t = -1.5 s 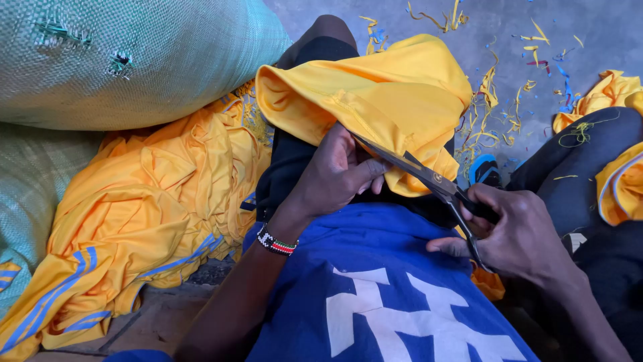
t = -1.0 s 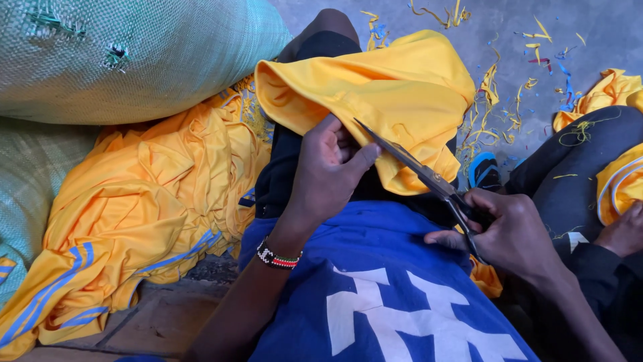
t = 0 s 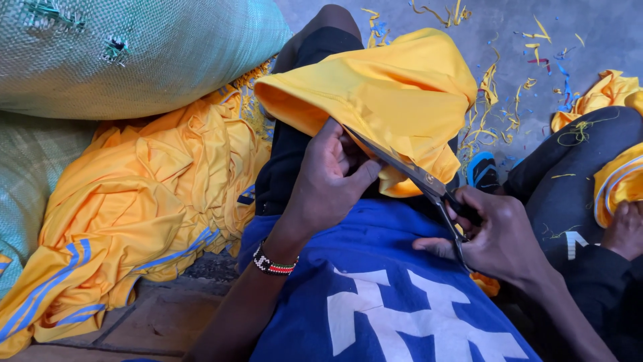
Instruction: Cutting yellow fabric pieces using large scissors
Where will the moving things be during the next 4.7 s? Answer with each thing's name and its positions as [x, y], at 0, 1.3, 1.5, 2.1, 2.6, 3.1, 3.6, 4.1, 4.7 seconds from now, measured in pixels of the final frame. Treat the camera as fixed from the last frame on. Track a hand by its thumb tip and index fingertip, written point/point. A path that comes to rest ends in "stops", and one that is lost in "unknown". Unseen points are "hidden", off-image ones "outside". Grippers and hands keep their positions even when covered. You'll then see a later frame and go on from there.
large black-handled scissors: [424, 180] [422, 182] [422, 180] [419, 175] [417, 176] [412, 170] [413, 176] [406, 174] [402, 167]
left hand: [384, 160]/[372, 121] [368, 150]/[366, 109] [379, 157]/[371, 111] [392, 168]/[369, 114] [370, 143]/[372, 123] [383, 160]/[372, 121] [368, 152]/[363, 111] [371, 157]/[363, 122] [380, 155]/[365, 115]
right hand: [416, 248]/[469, 229] [411, 244]/[464, 228] [406, 246]/[459, 224] [409, 240]/[464, 222] [414, 233]/[464, 223] [407, 231]/[445, 215] [405, 243]/[440, 215] [407, 232]/[438, 220] [404, 229]/[436, 215]

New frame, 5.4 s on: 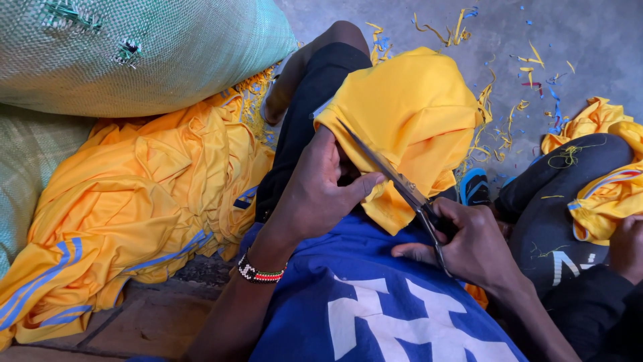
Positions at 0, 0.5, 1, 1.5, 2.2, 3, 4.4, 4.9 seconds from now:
large black-handled scissors: [409, 191] [407, 191] [403, 188] [407, 187] [408, 187] [480, 113] [399, 65] [390, 68]
yellow fabric garment: [407, 123] [409, 123] [400, 122] [404, 119] [408, 118] [416, 119] [390, 126] [393, 126]
left hand: [384, 172]/[372, 130] [373, 161]/[372, 131] [380, 173]/[367, 144] [385, 174]/[375, 145] [391, 186]/[375, 149] [422, 212]/[441, 185] [320, 128]/[319, 110] [342, 124]/[339, 113]
right hand: [398, 254]/[437, 234] [399, 254]/[437, 237] [403, 247]/[438, 236] [399, 254]/[439, 233] [398, 254]/[436, 228] [425, 198]/[449, 188] [401, 125]/[409, 122] [399, 126]/[404, 121]

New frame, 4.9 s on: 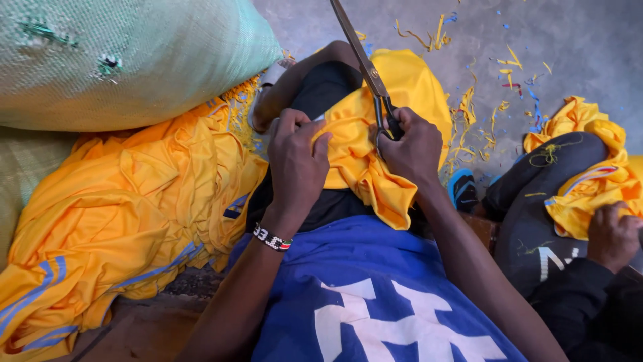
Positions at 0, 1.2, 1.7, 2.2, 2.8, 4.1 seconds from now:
large black-handled scissors: [372, 76] [370, 78] [369, 79] [371, 80] [370, 82] [385, 102]
left hand: [327, 133]/[322, 122] [327, 132]/[324, 136] [335, 138]/[327, 138] [322, 129]/[321, 138] [321, 129]/[322, 137] [310, 136]/[313, 141]
right hand: [382, 133]/[388, 128] [384, 135]/[387, 128] [382, 137]/[387, 128] [384, 139]/[389, 130] [383, 139]/[388, 131] [405, 148]/[427, 134]

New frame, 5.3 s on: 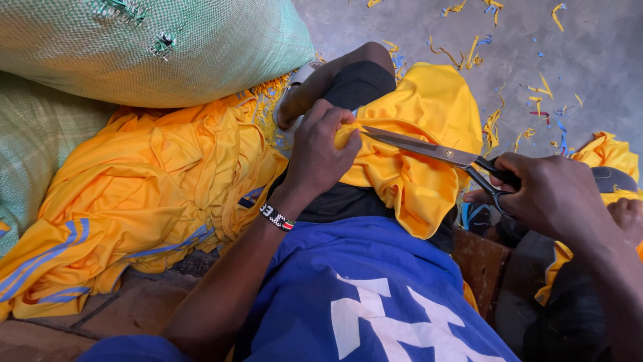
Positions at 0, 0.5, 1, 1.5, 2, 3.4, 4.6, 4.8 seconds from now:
large black-handled scissors: [446, 154] [442, 150] [435, 150] [443, 151] [438, 143] [439, 143] [412, 156] [416, 158]
left hand: [353, 131]/[351, 124] [350, 118]/[349, 126] [344, 120]/[351, 120] [347, 132]/[345, 134] [336, 120]/[337, 128] [337, 137]/[334, 133] [322, 128]/[331, 128] [331, 129]/[337, 129]
right hand: [470, 197]/[518, 192] [474, 193]/[510, 188] [466, 191]/[495, 176] [497, 189]/[508, 183] [465, 188]/[515, 176] [496, 185]/[516, 178] [435, 207]/[488, 190] [438, 211]/[486, 194]

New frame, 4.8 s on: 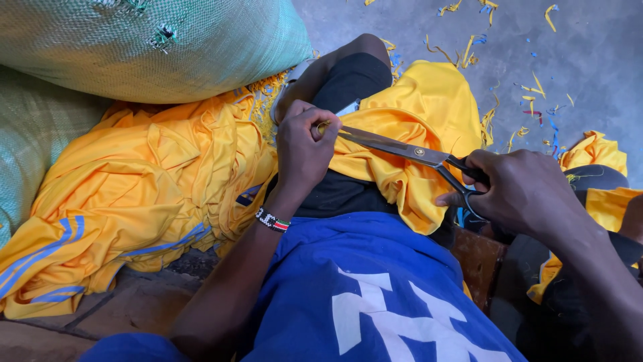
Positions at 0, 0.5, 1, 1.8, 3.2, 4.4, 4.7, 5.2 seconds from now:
large black-handled scissors: [418, 153] [409, 152] [403, 146] [379, 71] [393, 133] [455, 141] [456, 148] [446, 157]
yellow fabric garment: [414, 136] [411, 133] [411, 132] [411, 141] [404, 108] stops
left hand: [334, 123]/[339, 124] [326, 115]/[330, 116] [323, 114]/[326, 113] [363, 143]/[336, 129] [300, 108]/[317, 79] [346, 110]/[347, 116] [358, 117]/[356, 121] [352, 129]/[362, 129]
right hand: [440, 205]/[488, 188] [427, 202]/[473, 189] [425, 193]/[463, 181] [400, 129]/[409, 110] [402, 184]/[410, 177] [479, 192]/[520, 176] [526, 189]/[525, 169] [517, 203]/[517, 182]

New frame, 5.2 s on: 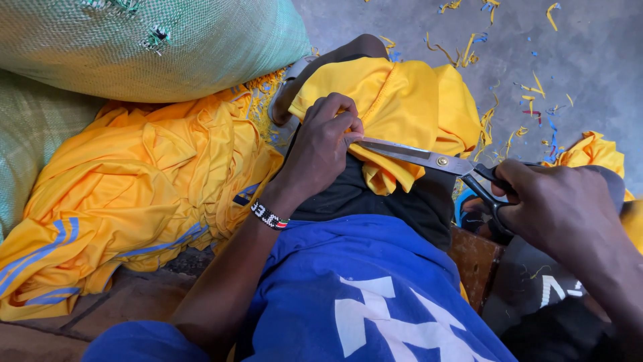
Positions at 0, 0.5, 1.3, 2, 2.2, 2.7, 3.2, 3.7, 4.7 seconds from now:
large black-handled scissors: [442, 162] [443, 164] [449, 166] [412, 158] [403, 155] [402, 159] [435, 142] [434, 167] [412, 122]
left hand: [347, 135]/[357, 135] [349, 124]/[350, 128] [340, 125]/[341, 133] [341, 127]/[344, 132] [342, 129]/[345, 134] [339, 129]/[342, 134] [276, 104]/[282, 105] [340, 134]/[343, 136] [283, 116]/[274, 94]
right hand: [511, 210]/[512, 188] [508, 214]/[509, 197] [508, 217]/[512, 202] [421, 211]/[471, 201] [412, 209]/[461, 198] [411, 207]/[454, 201] [430, 193]/[481, 203] [442, 211]/[483, 215] [404, 181]/[439, 171]

